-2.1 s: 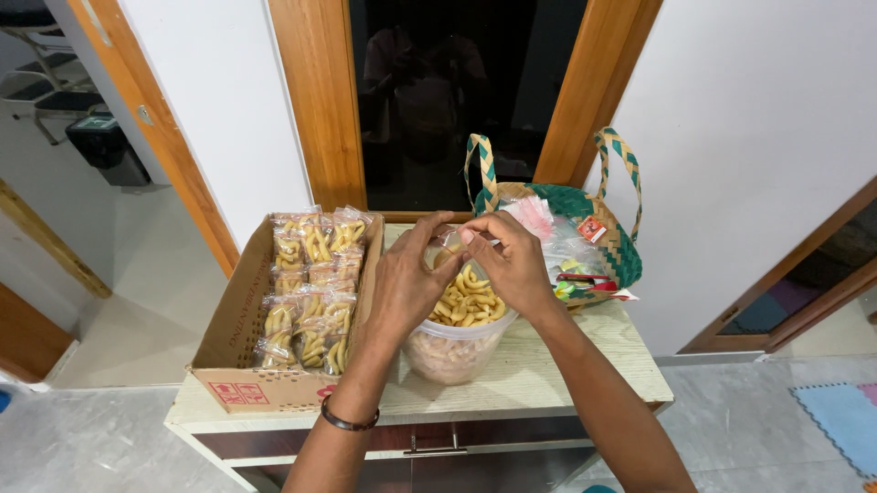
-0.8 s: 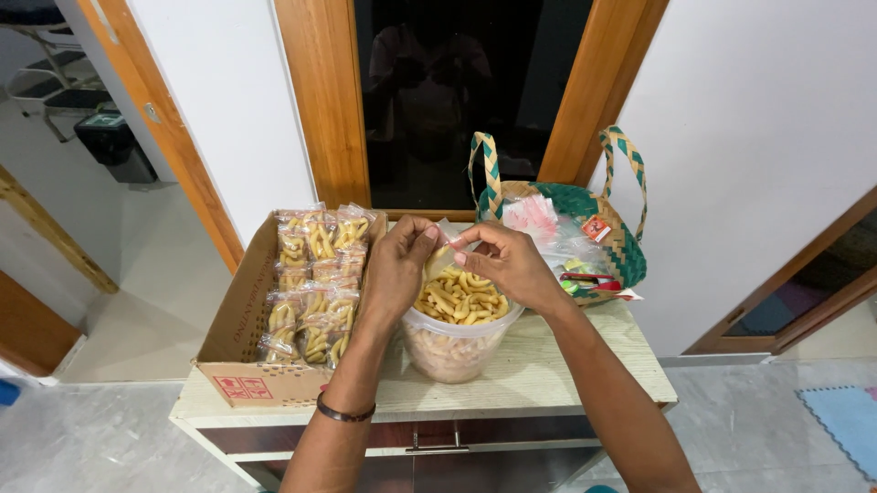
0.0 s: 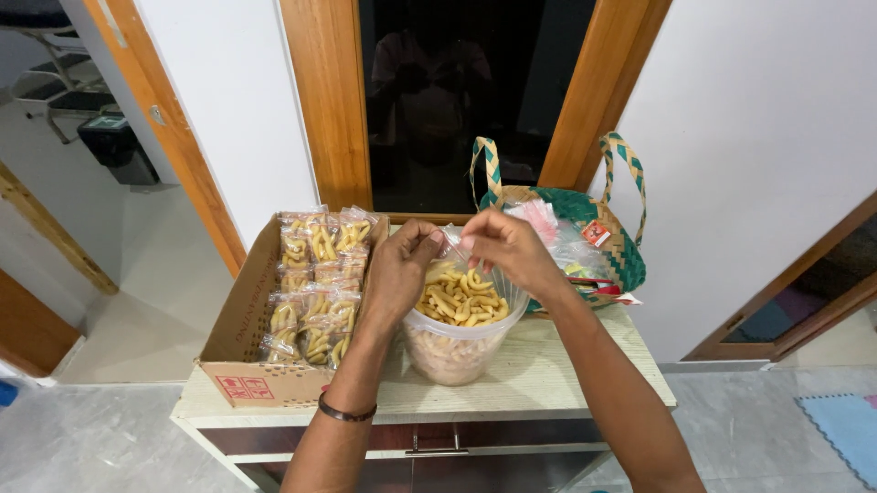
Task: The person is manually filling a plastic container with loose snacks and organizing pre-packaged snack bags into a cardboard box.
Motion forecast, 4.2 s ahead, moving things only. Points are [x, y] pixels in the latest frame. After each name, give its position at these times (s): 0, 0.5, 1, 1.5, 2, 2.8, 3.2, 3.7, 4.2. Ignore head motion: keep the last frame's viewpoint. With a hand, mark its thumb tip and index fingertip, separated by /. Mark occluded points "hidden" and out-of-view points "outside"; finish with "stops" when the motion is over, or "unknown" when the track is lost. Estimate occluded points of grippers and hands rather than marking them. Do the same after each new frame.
curved yellow snack stick: hidden hidden hidden [479, 236] [468, 241] [449, 254] [447, 252] hidden hidden
right hand: [464, 244]/[458, 232] [457, 316]/[458, 306] [462, 280]/[467, 280] [498, 250]/[498, 244] [484, 249]/[482, 243] [466, 258]/[454, 245] [462, 255]/[458, 248] [452, 255]/[447, 251] [447, 264]/[442, 259]

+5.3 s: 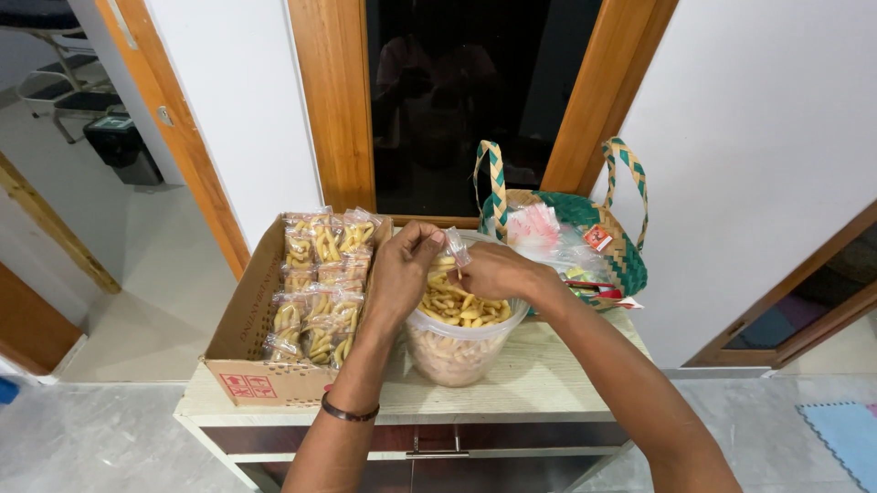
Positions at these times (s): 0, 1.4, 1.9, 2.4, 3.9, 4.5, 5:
small clear bag of yellow snacks: [451, 253] [453, 253] [451, 254] [450, 255] [450, 255] [339, 237] [331, 239]
left hand: [439, 237]/[448, 242] [441, 237]/[449, 242] [441, 234]/[449, 243] [440, 236]/[448, 242] [443, 233]/[448, 236] [335, 220]/[339, 214] [325, 236]/[340, 236]
right hand: [464, 283]/[459, 287] [467, 244]/[472, 235] [467, 256]/[464, 240] [462, 254]/[457, 245] [478, 266]/[481, 234] [446, 327]/[445, 316] [446, 328]/[452, 319]

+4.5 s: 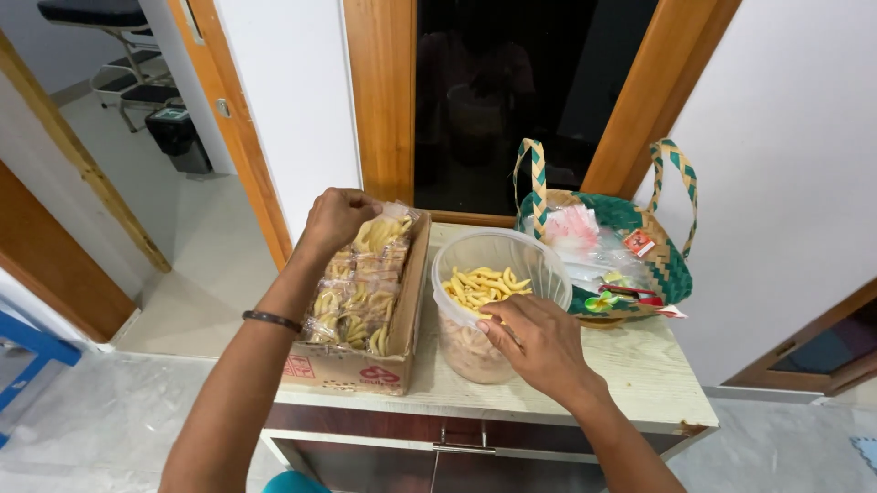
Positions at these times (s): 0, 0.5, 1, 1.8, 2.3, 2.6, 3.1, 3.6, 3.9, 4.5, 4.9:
small clear bag of yellow snacks: [380, 230] [370, 231] [365, 239] [356, 238] stops
left hand: [377, 213]/[381, 207] [365, 228]/[380, 229] [370, 218]/[372, 233] [326, 211]/[346, 217] [329, 216]/[339, 227] [336, 209]/[341, 222] [375, 213]/[395, 210] [390, 207]/[395, 196] [417, 217]/[409, 206] [376, 203]/[376, 213] [388, 205]/[370, 205]

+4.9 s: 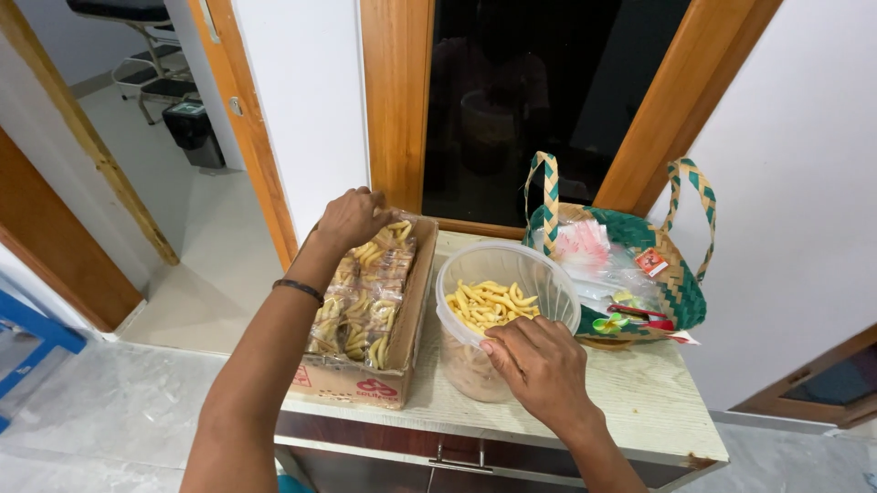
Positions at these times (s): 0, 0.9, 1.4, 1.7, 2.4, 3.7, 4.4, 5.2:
left hand: [398, 211]/[380, 210] [391, 211]/[402, 219] [379, 210]/[385, 217] [371, 209]/[386, 205] [366, 223]/[368, 233] [332, 223]/[340, 214] [361, 215]/[372, 213] [329, 227]/[346, 222]

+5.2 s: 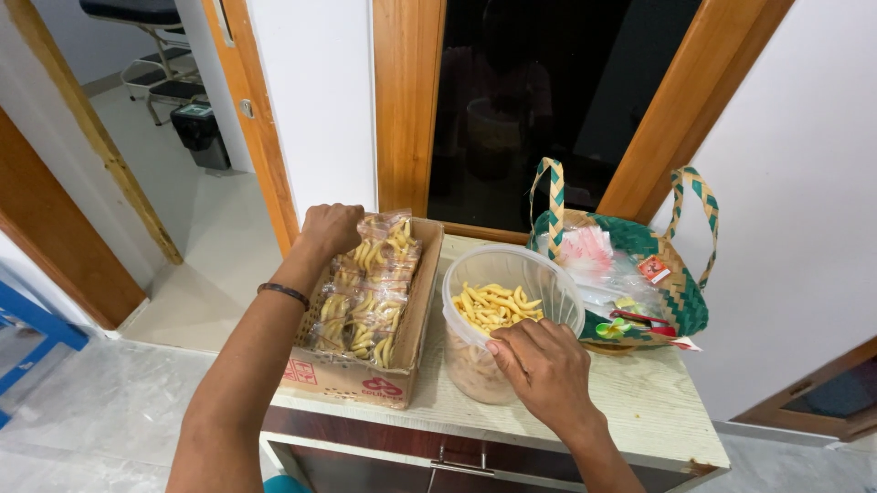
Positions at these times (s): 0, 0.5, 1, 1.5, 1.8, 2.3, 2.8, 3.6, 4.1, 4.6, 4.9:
left hand: [337, 228]/[353, 224] [337, 232]/[347, 237] [371, 226]/[374, 219] [383, 228]/[393, 231] [387, 234]/[409, 234] [381, 212]/[402, 212] [515, 326]/[515, 303] [522, 340]/[502, 361] stops
right hand: [494, 343]/[500, 337] [495, 343]/[499, 337] [495, 342]/[499, 338] [495, 343]/[500, 338] [495, 342]/[499, 339] [496, 343]/[502, 339] [511, 341]/[509, 340] [642, 273]/[633, 273] [645, 281]/[641, 274] [648, 270]/[640, 272] [668, 246]/[656, 243]

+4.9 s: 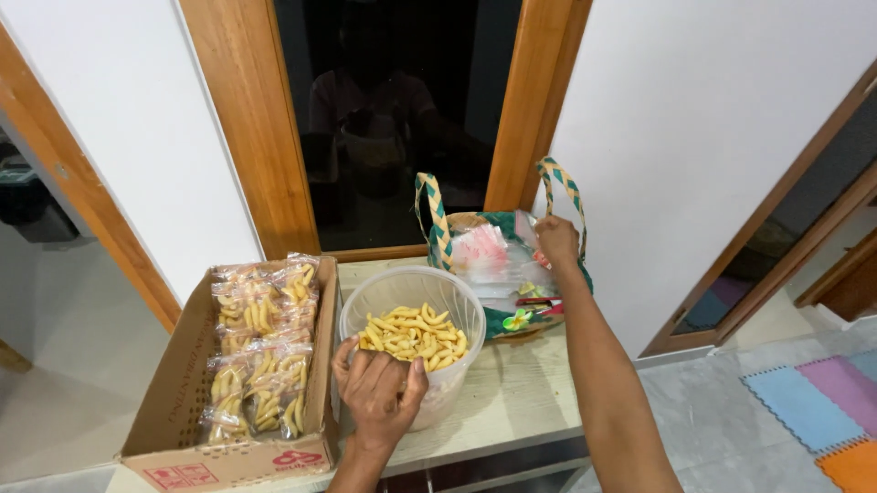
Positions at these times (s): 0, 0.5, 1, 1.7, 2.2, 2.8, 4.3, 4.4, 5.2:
empty clear zip bag: [528, 230] [499, 224] [417, 288] [418, 293] [417, 310] [420, 301] [425, 296] [422, 293] [409, 309]
left hand: [412, 358]/[405, 380] [424, 352]/[414, 378] [432, 287]/[418, 304] [403, 298]/[414, 300] [412, 303]/[413, 302] [408, 294]/[396, 298] [400, 309]/[391, 298] [399, 308]/[391, 289] [386, 297]/[397, 278]
right hand: [543, 226]/[533, 225] [522, 223]/[525, 228] [438, 298]/[431, 297] [437, 309]/[430, 315] [426, 328]/[420, 327] [424, 289]/[421, 279] [457, 291]/[444, 267] [459, 290]/[441, 278] [421, 309]/[421, 304]

